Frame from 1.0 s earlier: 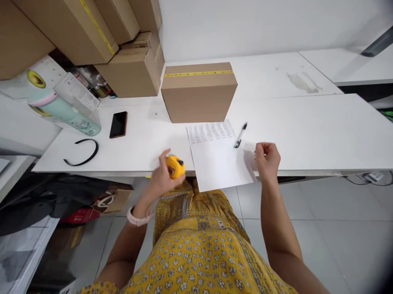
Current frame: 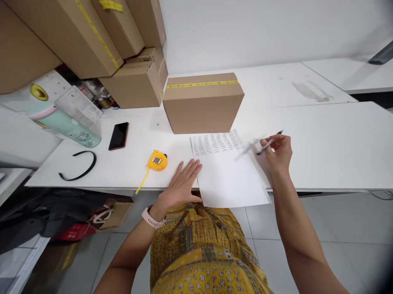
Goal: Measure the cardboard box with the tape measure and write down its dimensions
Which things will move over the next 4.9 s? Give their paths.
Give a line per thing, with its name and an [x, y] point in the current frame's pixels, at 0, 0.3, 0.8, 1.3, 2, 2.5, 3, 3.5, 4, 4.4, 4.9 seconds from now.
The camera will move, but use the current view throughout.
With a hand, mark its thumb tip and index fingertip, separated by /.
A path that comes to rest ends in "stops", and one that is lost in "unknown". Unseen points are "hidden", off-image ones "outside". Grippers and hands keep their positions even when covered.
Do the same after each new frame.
clear pen with black cap: [269, 143] [284, 148] [252, 136] [251, 129] [258, 133] [243, 137] [259, 132] [280, 140] [289, 144] [292, 146] [289, 139]
left hand: [203, 199]/[202, 165] [205, 189]/[209, 160] [222, 193]/[220, 160] [223, 193]/[222, 163] [222, 192]/[221, 163] [222, 192]/[220, 163] [218, 192]/[219, 162] [216, 164]/[216, 156] [216, 164]/[216, 152] stops
right hand: [261, 142]/[270, 139] [285, 136]/[277, 133] [229, 138]/[231, 144] [230, 134]/[237, 138] [236, 131]/[241, 137] [221, 142]/[226, 145] [236, 136]/[243, 139] [263, 130]/[267, 136] [275, 133]/[278, 139] [280, 135]/[282, 141] [273, 128]/[275, 134]

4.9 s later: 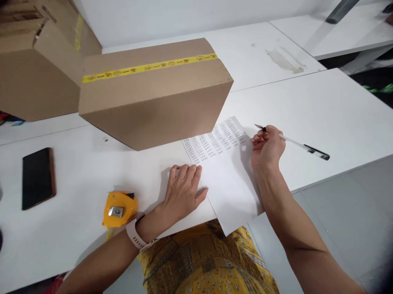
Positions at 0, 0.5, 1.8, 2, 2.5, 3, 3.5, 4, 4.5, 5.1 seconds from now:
clear pen with black cap: [291, 141] [221, 157] [217, 162] stops
right hand: [265, 124]/[269, 132] [198, 162]/[208, 164] [200, 162]/[208, 165] [199, 163]/[208, 165] [200, 164]/[209, 165] stops

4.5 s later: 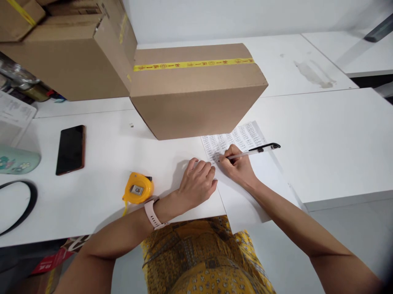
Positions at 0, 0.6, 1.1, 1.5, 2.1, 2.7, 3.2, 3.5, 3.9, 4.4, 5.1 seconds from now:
yellow tape measure: [138, 189] [138, 189] [138, 189] [138, 189] [138, 189] [138, 189] [143, 185] [225, 242] [228, 260] [177, 240] [72, 102]
clear pen with black cap: [249, 153] [249, 153] [250, 152] [250, 153] [271, 150] [312, 167] [356, 212] stops
cardboard box with yellow tape stripe: [198, 91] [198, 91] [198, 91] [198, 91] [198, 91] [198, 91] [198, 91] [198, 91] [198, 91] [198, 91] [195, 103]
left hand: [216, 177]/[216, 169] [216, 177]/[215, 169] [216, 178]/[215, 169] [216, 177]/[215, 169] [216, 177]/[215, 171] [212, 177]/[212, 172] [152, 187]/[139, 171] [231, 261]/[224, 220] [234, 276]/[230, 231] [185, 250]/[184, 173] [59, 78]/[99, 75]
right hand: [220, 158]/[228, 161] [221, 158]/[229, 161] [222, 158]/[230, 161] [222, 158]/[230, 160] [233, 148]/[241, 152] [301, 150]/[290, 134] [313, 146]/[309, 137] [257, 227]/[231, 215] [253, 253]/[235, 235] [244, 196]/[240, 185] [278, 42]/[276, 65]

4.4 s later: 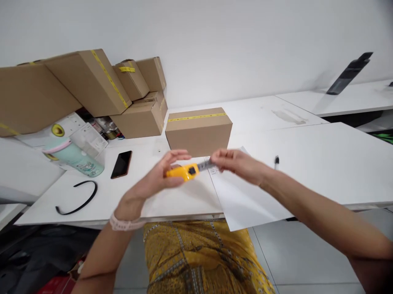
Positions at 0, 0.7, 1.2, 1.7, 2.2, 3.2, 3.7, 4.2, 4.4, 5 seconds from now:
yellow tape measure: [182, 173] [150, 131] [151, 186] [143, 164] [145, 160] [144, 161] [205, 240] [235, 226] [238, 228] [166, 227]
cardboard box with yellow tape stripe: [198, 131] [198, 133] [202, 149] [201, 164] stops
left hand: [185, 177]/[188, 155] [149, 124]/[158, 123] [148, 194]/[158, 167] [142, 163]/[153, 153] [143, 159]/[156, 151] [143, 160]/[157, 151] [208, 287]/[219, 225] [248, 237]/[237, 210] [256, 247]/[242, 216] [175, 230]/[160, 209]
right hand: [210, 159]/[213, 161] [232, 108]/[234, 115] [252, 164]/[252, 171] [249, 141]/[258, 152] [234, 143]/[236, 150] unknown

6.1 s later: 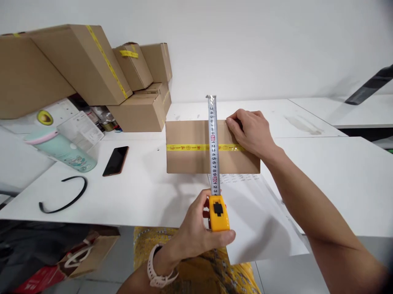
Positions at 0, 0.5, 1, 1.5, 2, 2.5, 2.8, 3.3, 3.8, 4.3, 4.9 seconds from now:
yellow tape measure: [218, 214] [222, 226] [222, 219] [224, 235] [229, 243] [228, 243] [220, 240] [198, 215] [193, 136] [189, 134] [189, 134]
clear pen with black cap: [284, 201] [284, 201] [284, 201] [284, 201] [284, 201] [284, 201] [284, 201] [284, 201] [288, 188] [265, 198] [239, 168]
cardboard box with yellow tape stripe: [209, 147] [211, 145] [211, 145] [209, 146] [209, 149] [213, 140] stops
left hand: [237, 239]/[222, 199] [237, 254]/[227, 214] [238, 240]/[224, 207] [238, 267]/[228, 219] [239, 279]/[234, 225] [237, 274]/[233, 222] [231, 275]/[226, 217] [207, 231]/[196, 195] [197, 140]/[196, 125] [228, 220]/[225, 198] [229, 227]/[224, 194]
right hand: [231, 118]/[228, 125] [228, 118]/[215, 117] [229, 118]/[215, 118] [210, 133]/[218, 125] [214, 164]/[218, 149] [303, 154]/[276, 158] [288, 173]/[283, 179] [265, 179]/[270, 189] [285, 179]/[285, 175] [256, 195]/[259, 189] [220, 170]/[225, 175]

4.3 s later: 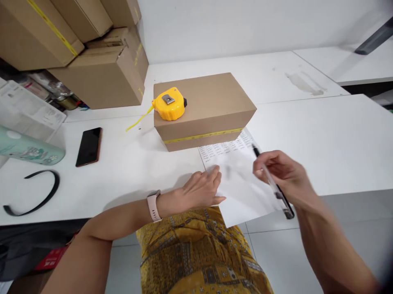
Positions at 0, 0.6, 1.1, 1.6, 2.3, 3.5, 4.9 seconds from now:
clear pen with black cap: [272, 181] [229, 139] [232, 140] [229, 142] [229, 141] stops
right hand: [255, 173]/[258, 165] [213, 147]/[219, 152] [214, 154]/[221, 158] [214, 155]/[220, 159] [215, 156]/[221, 158] stops

